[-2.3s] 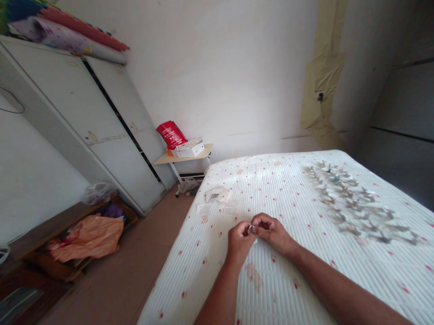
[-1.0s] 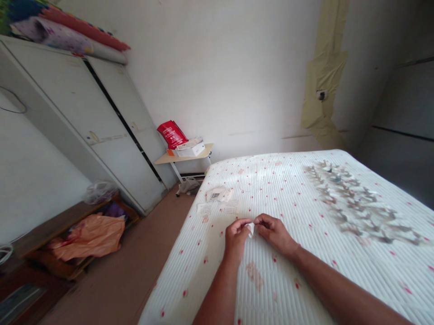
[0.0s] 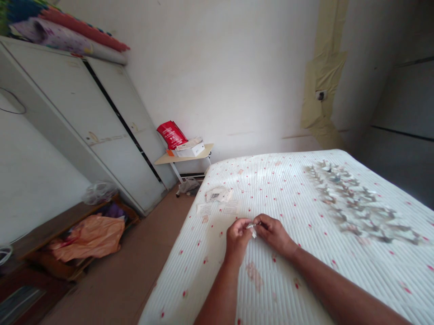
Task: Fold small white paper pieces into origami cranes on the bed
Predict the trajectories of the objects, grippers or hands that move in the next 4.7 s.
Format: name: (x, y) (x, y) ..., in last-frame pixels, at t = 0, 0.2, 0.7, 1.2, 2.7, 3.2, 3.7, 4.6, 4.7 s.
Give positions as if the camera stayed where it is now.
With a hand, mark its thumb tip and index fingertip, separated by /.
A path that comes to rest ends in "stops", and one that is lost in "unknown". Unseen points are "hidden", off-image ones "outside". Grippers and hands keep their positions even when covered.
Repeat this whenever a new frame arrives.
left hand: (252, 228)/(252, 222) (246, 222)/(250, 221) (246, 221)/(251, 221) (249, 222)/(251, 222) (250, 231)/(250, 219) (252, 231)/(249, 219) (253, 230)/(249, 216) (258, 236)/(250, 213) (259, 237)/(251, 214)

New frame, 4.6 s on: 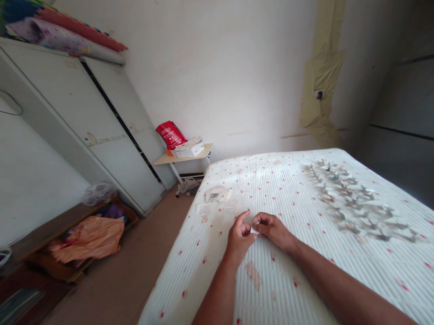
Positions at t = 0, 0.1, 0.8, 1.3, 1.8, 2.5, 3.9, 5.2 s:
left hand: (257, 235)/(249, 213) (258, 237)/(250, 213) (255, 232)/(251, 217) (252, 236)/(255, 227) (250, 237)/(257, 236) (255, 244)/(260, 241) (257, 245)/(264, 235) (259, 243)/(263, 235)
right hand: (253, 226)/(255, 227) (254, 225)/(257, 225) (255, 225)/(257, 224) (260, 225)/(260, 226) (264, 228)/(260, 231) (266, 227)/(261, 230) (267, 226)/(261, 228) (268, 218)/(264, 220)

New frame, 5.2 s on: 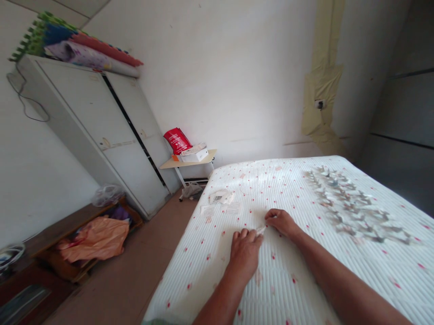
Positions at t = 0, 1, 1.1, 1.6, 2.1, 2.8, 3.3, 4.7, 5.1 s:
small white folded paper: (261, 230) (259, 234) (258, 234) (251, 235) (254, 232) stops
left hand: (261, 244)/(265, 236) (257, 247)/(263, 238) (256, 247)/(263, 237) (241, 243)/(247, 241) (255, 235)/(251, 232) (243, 237)/(245, 234) (252, 229)/(250, 229) (255, 232)/(250, 230) (247, 235)/(249, 233)
right hand: (269, 221)/(266, 222) (260, 229)/(255, 230) (261, 231)/(256, 233) (263, 229)/(256, 231) stops

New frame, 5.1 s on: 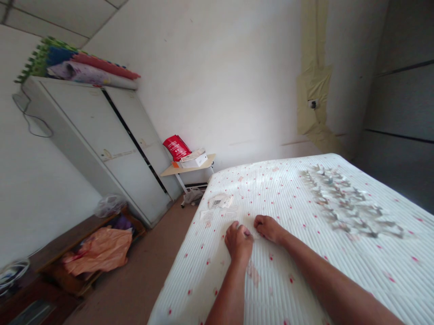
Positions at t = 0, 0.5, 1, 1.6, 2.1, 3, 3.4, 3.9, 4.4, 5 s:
right hand: (262, 228)/(255, 230) (261, 231)/(256, 231) (262, 234)/(256, 231) (269, 229)/(263, 228) (260, 228)/(255, 229) (265, 225)/(262, 229) (269, 223)/(268, 227) (253, 230)/(255, 235) (255, 229)/(256, 234) (261, 227)/(260, 230)

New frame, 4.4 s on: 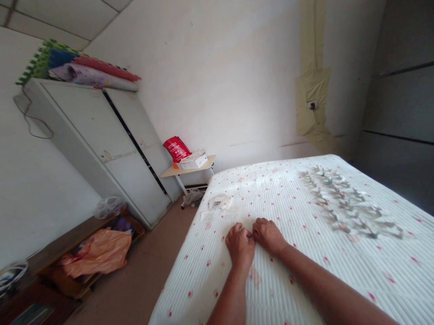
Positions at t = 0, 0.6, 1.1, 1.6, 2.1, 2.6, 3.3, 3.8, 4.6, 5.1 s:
left hand: (250, 239)/(251, 238) (249, 239)/(251, 238) (247, 241)/(251, 239) (244, 241)/(249, 235) (253, 242)/(258, 232) (249, 235)/(254, 232) (248, 235)/(252, 226) (250, 238)/(252, 228) (249, 236)/(248, 226) (247, 234)/(248, 225)
right hand: (255, 230)/(256, 235) (261, 228)/(261, 232) (267, 226)/(264, 230) (266, 226)/(264, 230) (266, 227)/(264, 231) (270, 234)/(256, 228) (259, 229)/(257, 228) (258, 226)/(256, 226) (253, 234)/(253, 231) (258, 236)/(252, 228)

